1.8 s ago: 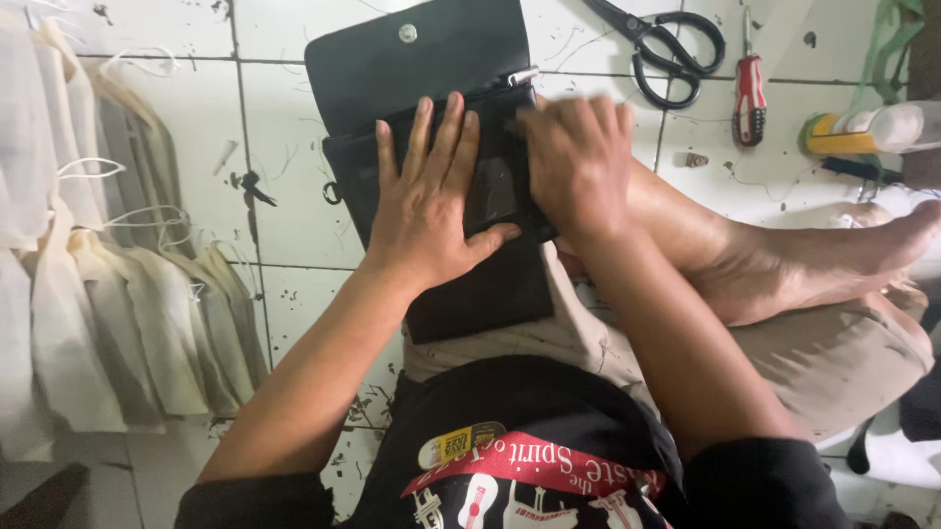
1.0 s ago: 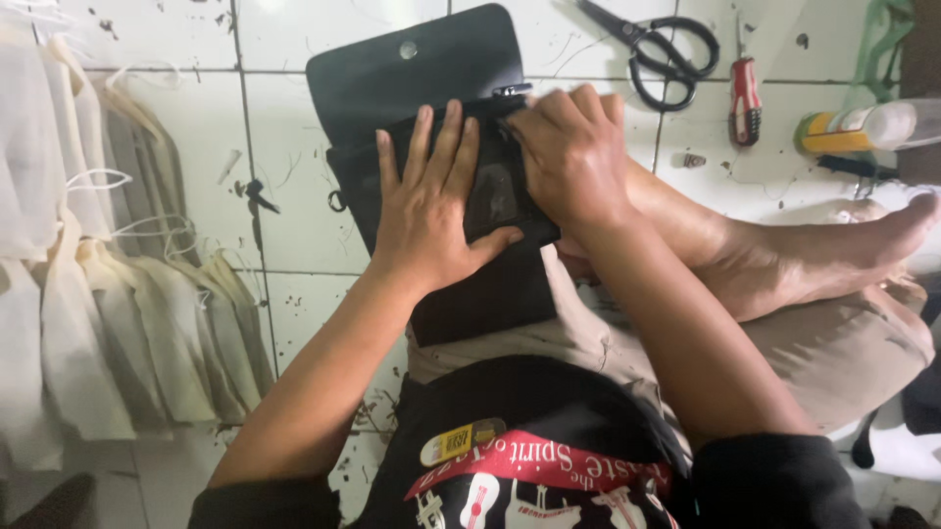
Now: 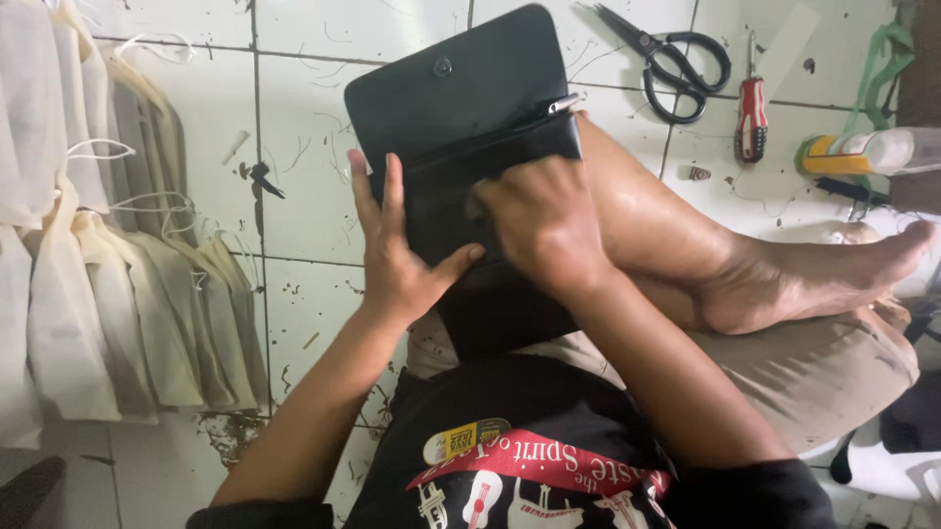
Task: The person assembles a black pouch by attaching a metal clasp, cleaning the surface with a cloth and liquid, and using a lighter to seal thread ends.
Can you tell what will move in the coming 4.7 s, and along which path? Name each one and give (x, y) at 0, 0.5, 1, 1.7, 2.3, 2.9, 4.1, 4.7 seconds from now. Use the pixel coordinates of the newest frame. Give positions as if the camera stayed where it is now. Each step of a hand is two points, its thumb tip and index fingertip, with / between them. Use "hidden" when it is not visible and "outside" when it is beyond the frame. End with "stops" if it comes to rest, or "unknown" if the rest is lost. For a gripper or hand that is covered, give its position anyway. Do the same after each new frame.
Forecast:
black leather pouch: (473, 184) (469, 185) (481, 195) (500, 184) (493, 182) (477, 181) (475, 169) (484, 177)
black scissors: (662, 56) (662, 56) (662, 56) (662, 56) (684, 91) (660, 126) (653, 101) (668, 86)
small dark cleaning cloth: (478, 203) (501, 177) (663, 126) (650, 157) stops
left hand: (483, 257)/(390, 165) (483, 261)/(388, 176) (460, 240)/(403, 176) (509, 115)/(515, 133) (511, 119)/(512, 135) (510, 125)/(509, 134) (510, 118)/(507, 135) (454, 52)/(429, 35)
right hand: (506, 212)/(492, 206) (513, 185)/(500, 176) (669, 131)/(664, 116) (709, 127)/(704, 101) (692, 136)/(723, 122) (693, 173)/(744, 140) (697, 150)/(738, 87) (670, 127)/(702, 122)

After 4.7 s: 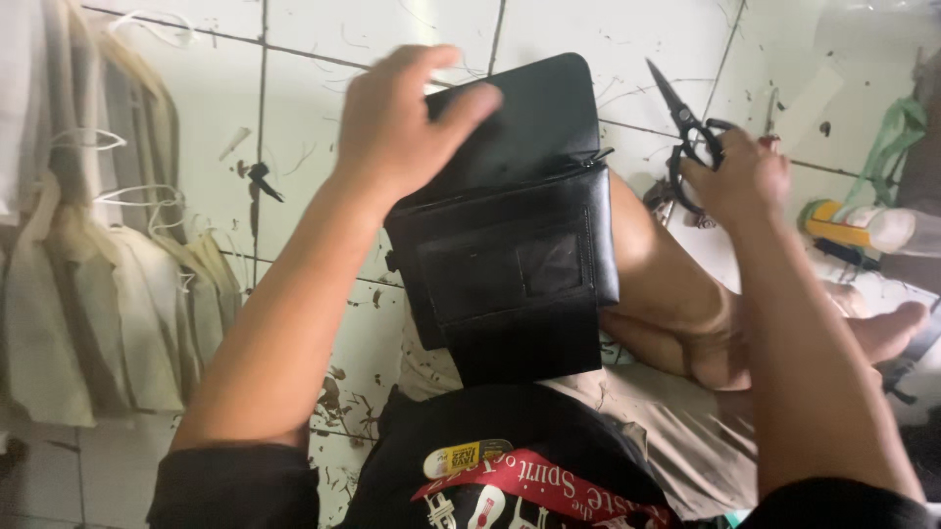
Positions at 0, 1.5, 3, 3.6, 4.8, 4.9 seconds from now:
black leather pouch: (503, 223) (491, 221) (515, 216) (525, 210) (518, 204) (517, 209)
black scissors: (691, 132) (719, 136) stops
small dark cleaning cloth: (660, 201) (660, 201) (660, 201) (661, 192) (569, 250) (509, 318)
left hand: (487, 97)/(460, 70) (543, 298)/(554, 215) (468, 370)/(447, 263) (490, 264)/(498, 254) (526, 226)/(525, 184) (528, 228)/(524, 186)
right hand: (687, 171)/(719, 169) (523, 327)/(558, 239) (516, 326)/(513, 299) (645, 210)/(668, 189) (568, 275)/(563, 272) (526, 319)/(519, 327)

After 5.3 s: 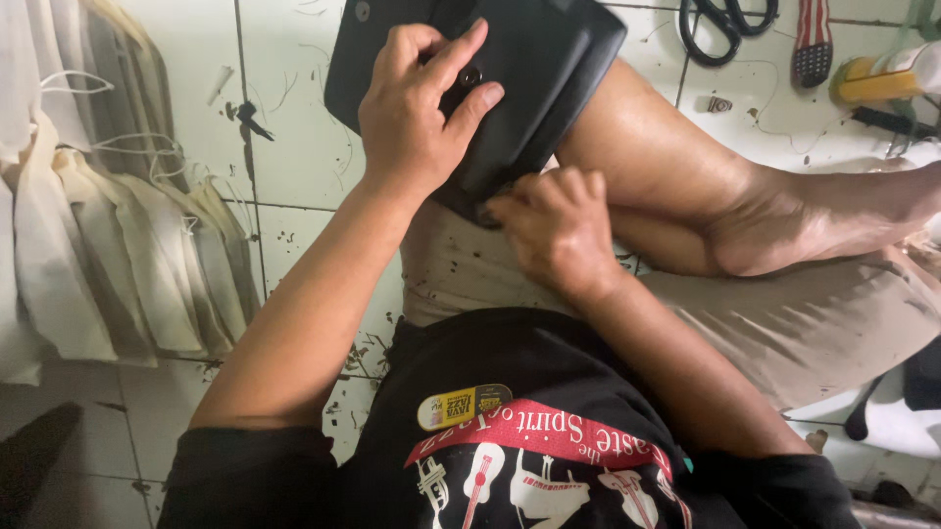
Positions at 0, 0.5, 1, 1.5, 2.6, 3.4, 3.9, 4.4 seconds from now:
black leather pouch: (470, 76) (464, 75) (462, 78) (456, 75) (467, 52) (460, 61) (463, 67) (460, 75)
small dark cleaning cloth: (491, 210) (544, 156) (502, 190) (499, 188) (543, 142) outside outside outside
left hand: (495, 91)/(480, 37) (481, 60)/(457, 6) (485, 60)/(466, 15) (478, 50)/(454, 17) (477, 58)/outside (456, 77)/(423, 0) (455, 88)/(423, 12) (452, 89)/(421, 14)
right hand: (513, 222)/(491, 215) (548, 176)/(546, 171) (519, 195)/(513, 197) (510, 201)/(513, 201) (541, 168)/(535, 162) (543, 2)/(539, 6) outside (566, 26)/(552, 15)

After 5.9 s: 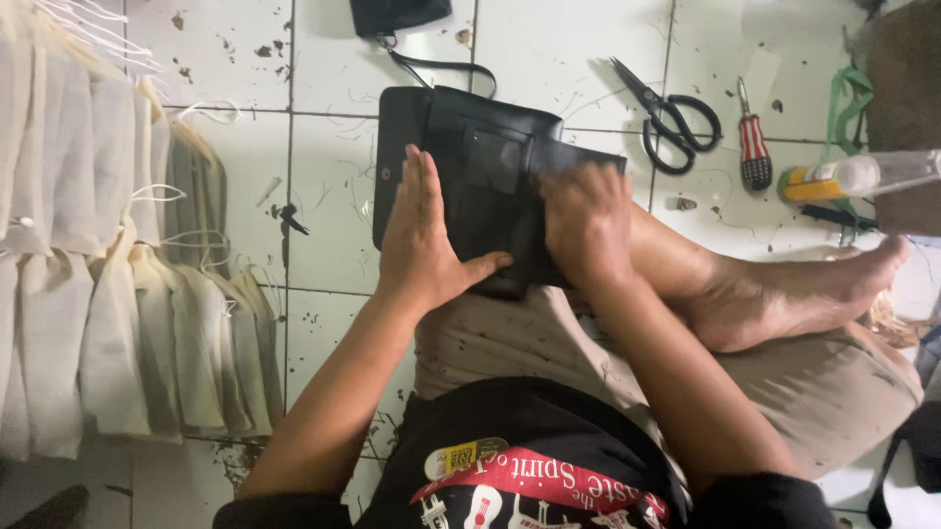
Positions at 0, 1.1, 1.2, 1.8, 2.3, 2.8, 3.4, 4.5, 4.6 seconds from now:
black leather pouch: (493, 191) (487, 199) (485, 202) (485, 210) (491, 212) (489, 222) (487, 252) (462, 216) (470, 201)
small dark cleaning cloth: (540, 185) (478, 190) (487, 176) (541, 151) (563, 178) (512, 291) (646, 225) (490, 296) (547, 238)
left hand: (513, 271)/(426, 160) (514, 303)/(441, 189) (514, 302)/(440, 188) (514, 303)/(438, 191) (511, 297)/(435, 196) (492, 274)/(436, 205) (410, 286)/(409, 277) (468, 263)/(483, 221) (490, 263)/(494, 200)
right hand: (542, 203)/(543, 196) (500, 196)/(492, 193) (506, 182)/(500, 179) (560, 169)/(558, 161) (589, 181)/(588, 175) (527, 315)/(512, 294) (665, 243)/(665, 232) (506, 302)/(494, 292) (558, 258)/(549, 246)

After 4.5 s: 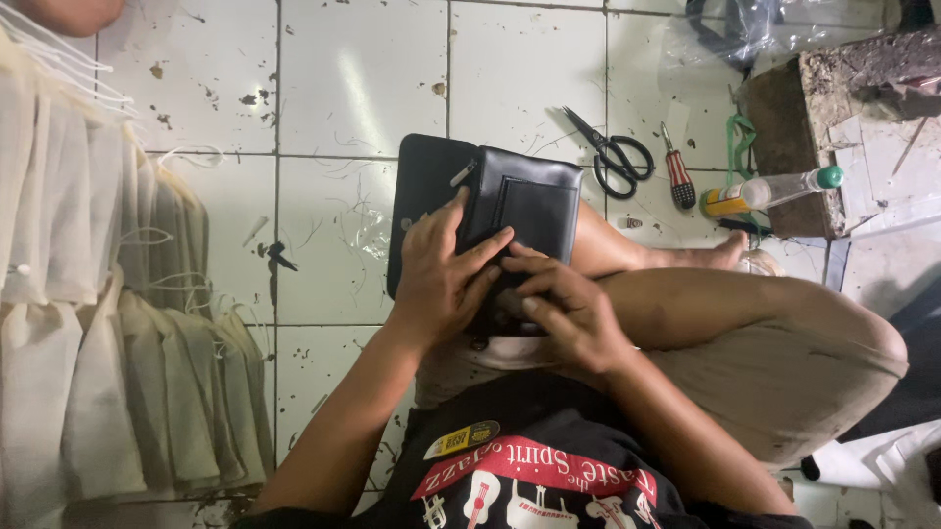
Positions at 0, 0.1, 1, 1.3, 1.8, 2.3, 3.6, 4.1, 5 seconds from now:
black leather pouch: (488, 235) (488, 224) (480, 208) (480, 202) (508, 199) (539, 212) (537, 224) (527, 214) (537, 201)
small dark cleaning cloth: (515, 301) (553, 252) (516, 145) (520, 232) (605, 148) (588, 178) hidden hidden hidden
left hand: (496, 275)/(509, 238) (506, 276)/(510, 222) (508, 266)/(495, 194) (498, 264)/(495, 191) (456, 182)/(430, 164) (511, 161)/(482, 122) (482, 152)/(491, 177) (498, 139)/(495, 165) (446, 188)/(415, 173)
right hand: (529, 306)/(517, 298) (563, 268)/(555, 258) (527, 162)/(515, 162) (536, 256)/(516, 247) (614, 158)/(613, 149) (598, 182)/(593, 180) (547, 172)/(558, 191) (531, 148)/(555, 169) (597, 139)/(607, 168)

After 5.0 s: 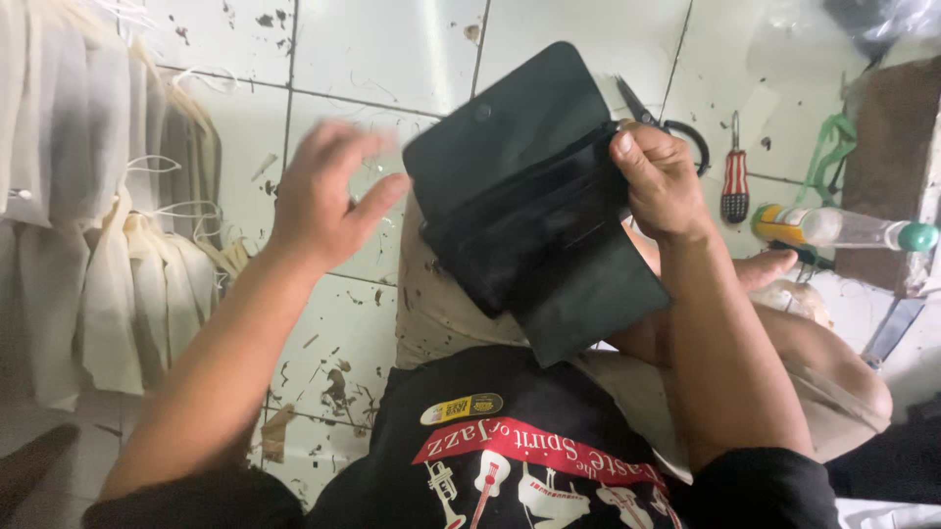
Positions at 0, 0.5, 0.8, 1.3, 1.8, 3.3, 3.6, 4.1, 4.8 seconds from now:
black leather pouch: (532, 206) (449, 212) (363, 168) (495, 154) (486, 165) (483, 185) (480, 183) (468, 181) (464, 181)
small dark cleaning cloth: hidden (658, 77) (649, 146) hidden hidden hidden (796, 134) (524, 154) (507, 172)
clear bottle with green cap and yellow label: (841, 229) (841, 229) (841, 229) (841, 229) (848, 213) (881, 178) (883, 188) stops
left hand: (410, 193)/(385, 165) (370, 218)/(382, 177) (405, 258)/(412, 217) (487, 160)/(485, 139) (474, 186)/(452, 163) (488, 226)/(454, 146) (482, 222)/(451, 140) (482, 224)/(448, 141) (472, 219)/(439, 136)
right hand: (616, 146)/(623, 182) (680, 80)/(646, 65) (651, 164)/(664, 124) outside (932, 200)/outside outside (796, 167)/(825, 123) (529, 169)/(524, 157) (510, 178)/(511, 179)

